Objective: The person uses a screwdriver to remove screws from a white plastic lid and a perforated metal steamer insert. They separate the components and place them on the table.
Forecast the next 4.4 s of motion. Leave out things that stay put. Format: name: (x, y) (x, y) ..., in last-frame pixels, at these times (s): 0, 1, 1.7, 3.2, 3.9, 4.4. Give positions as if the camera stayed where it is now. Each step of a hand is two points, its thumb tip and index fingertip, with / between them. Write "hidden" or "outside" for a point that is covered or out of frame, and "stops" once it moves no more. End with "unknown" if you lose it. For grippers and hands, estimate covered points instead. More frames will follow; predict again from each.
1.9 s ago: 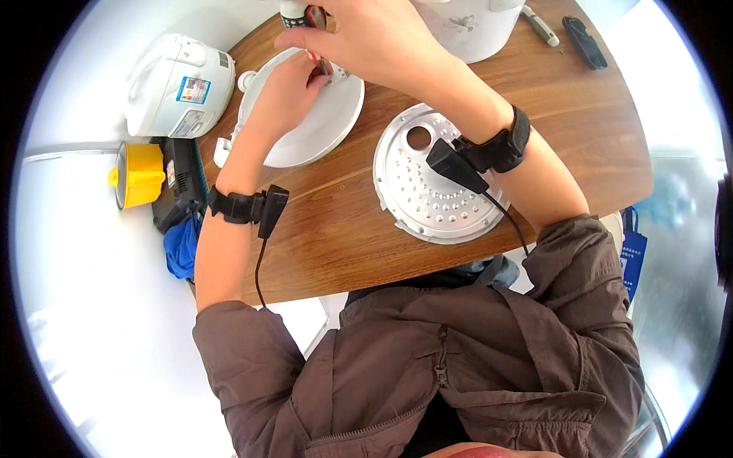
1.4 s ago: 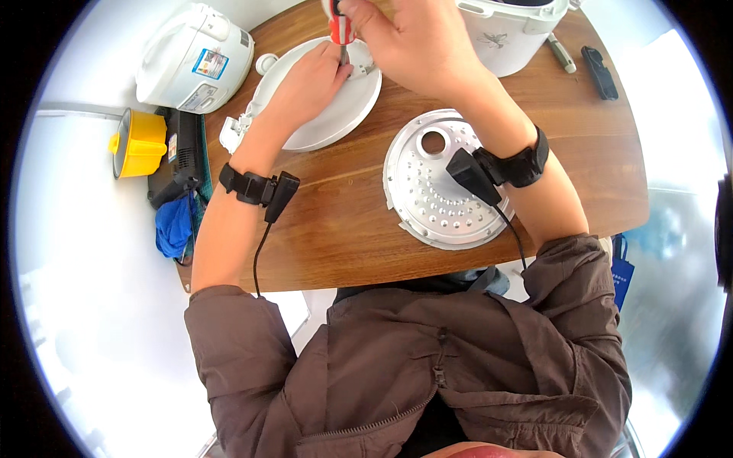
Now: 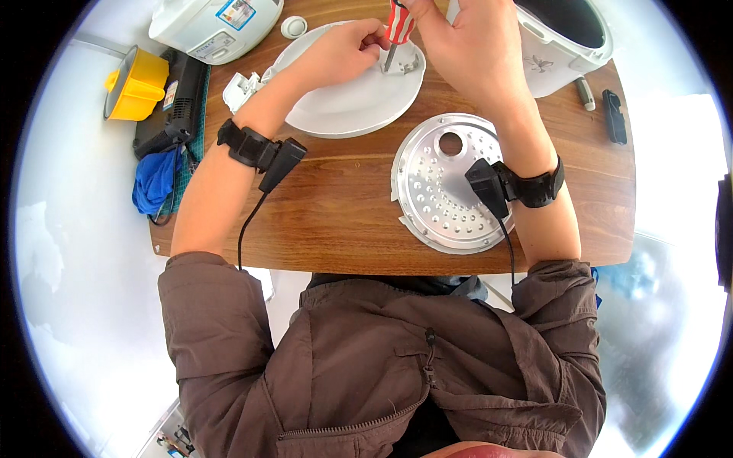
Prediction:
stars-and-stripes screwdriver: (400, 23) (386, 32) (390, 29) (400, 38) (421, 29) (417, 39)
left hand: (374, 51)/(382, 47) (292, 12)/(303, 6) (285, 60)/(288, 51) (313, 55)/(316, 26) stops
right hand: outside (384, 27)/outside (401, 14)/outside (391, 16)/outside (412, 26)/outside (423, 41)/outside

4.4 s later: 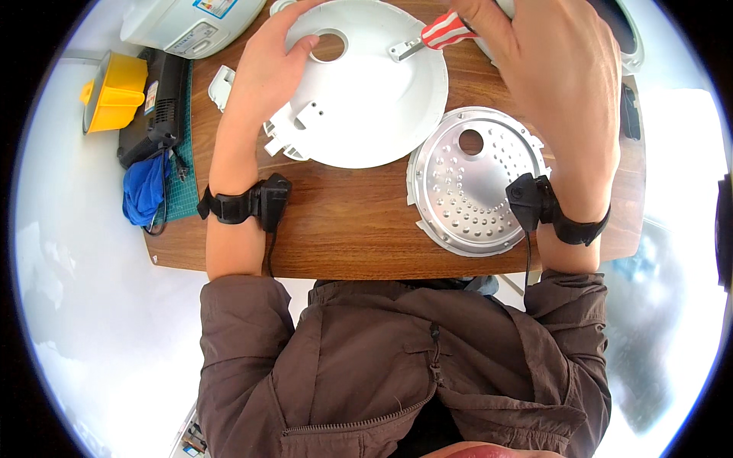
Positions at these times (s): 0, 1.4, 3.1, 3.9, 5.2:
stars-and-stripes screwdriver: (451, 29) (460, 29) (462, 24) (467, 7) (526, 14)
white plastic lid: (361, 86) (361, 85) (369, 94) (372, 97) (351, 90)
left hand: (310, 41)/(316, 5) (310, 40)/(315, 6) (386, 59)/(382, 49) (386, 53)/(381, 46) (342, 166)/(356, 128)
right hand: (460, 32)/outside (486, 19)/outside (485, 22)/outside unknown

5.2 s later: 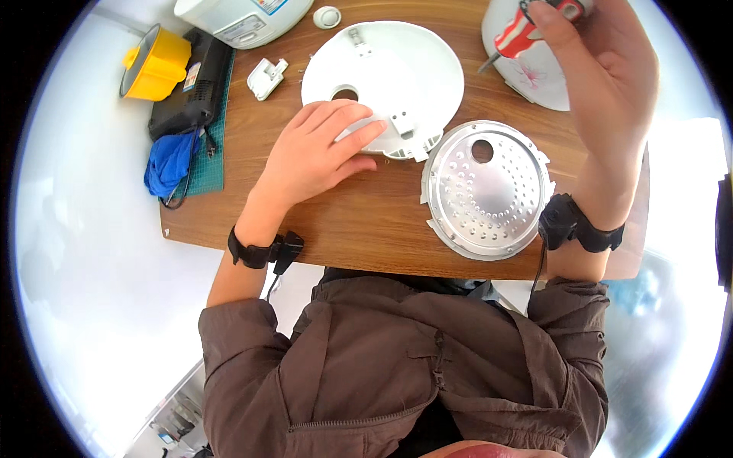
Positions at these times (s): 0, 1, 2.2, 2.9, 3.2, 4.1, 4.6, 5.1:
stars-and-stripes screwdriver: (522, 32) (562, 34) (646, 50) (658, 61) (667, 69) (668, 77) (650, 63) (664, 74)
white plastic lid: (384, 87) (389, 15) outside outside outside (440, 1) outside outside
white plastic lid handle: hidden (424, 83) (424, 83) (424, 83) (425, 79) outside outside outside
left hand: (365, 162)/(381, 127) (350, 95)/(367, 57) outside (402, 57)/(411, 42) (395, 95)/(415, 82) (443, 22)/outside (452, 30)/outside (385, 49)/(384, 30)
right hand: (545, 14)/outside (576, 23)/outside unknown

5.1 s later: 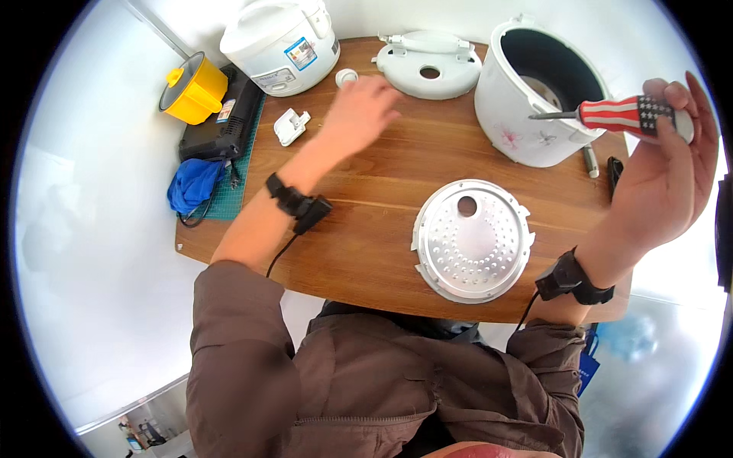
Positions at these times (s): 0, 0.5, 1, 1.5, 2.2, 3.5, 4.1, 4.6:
stars-and-stripes screwdriver: (616, 114) (582, 105) (577, 104) (567, 104) (557, 103) (561, 104) (601, 108) (601, 115)
left hand: (393, 113)/(393, 95) (319, 130)/(329, 116) (325, 112)/(330, 102) (331, 111)/(335, 102) (344, 106)/(346, 101) (340, 101)/(345, 95) (413, 57)/(422, 52) (358, 81)/(359, 78)
right hand: (669, 120)/(679, 70) (639, 102)/(642, 51) (637, 104)/(637, 54) (618, 104)/(625, 39) (601, 99)/(617, 13) (597, 102)/(607, 16) (634, 123)/(651, 47) (630, 128)/(655, 56)

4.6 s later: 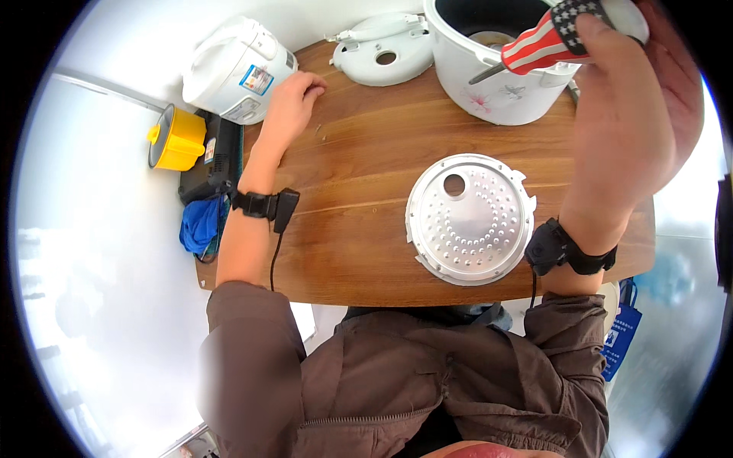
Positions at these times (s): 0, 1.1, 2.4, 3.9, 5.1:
stars-and-stripes screwdriver: (543, 44) (511, 51) (496, 58) hidden hidden
left hand: (319, 88)/(320, 84) (321, 131)/(322, 126) (332, 137)/(330, 133) outside outside

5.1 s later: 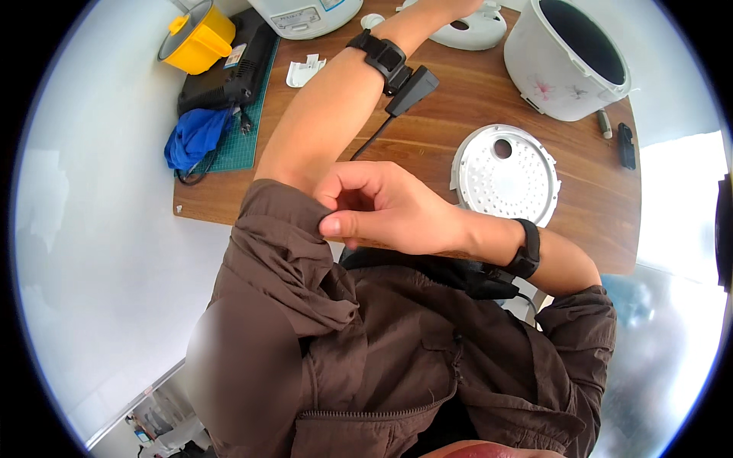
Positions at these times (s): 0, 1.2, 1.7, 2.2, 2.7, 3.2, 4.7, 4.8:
stars-and-stripes screwdriver: hidden (510, 144) (581, 127) (567, 134) (540, 77) (499, 42) (490, 52) (496, 54)
perforated metal steamer plate: (505, 180) (505, 180) (509, 181) (471, 150) (430, 112) (429, 121) stops
left hand: outside (486, 150)/(489, 121) (468, 229)/(494, 189) (426, 189)/(456, 161) (391, 93)/(384, 63) (389, 84)/(401, 66) stops
right hand: (328, 233)/(337, 225) (510, 186)/(526, 116) (617, 144)/(593, 121) (604, 147)/(583, 126) (583, 77)/(559, 61) (507, 20)/(513, 12) (497, 36)/(501, 14) (503, 30)/(504, 11)

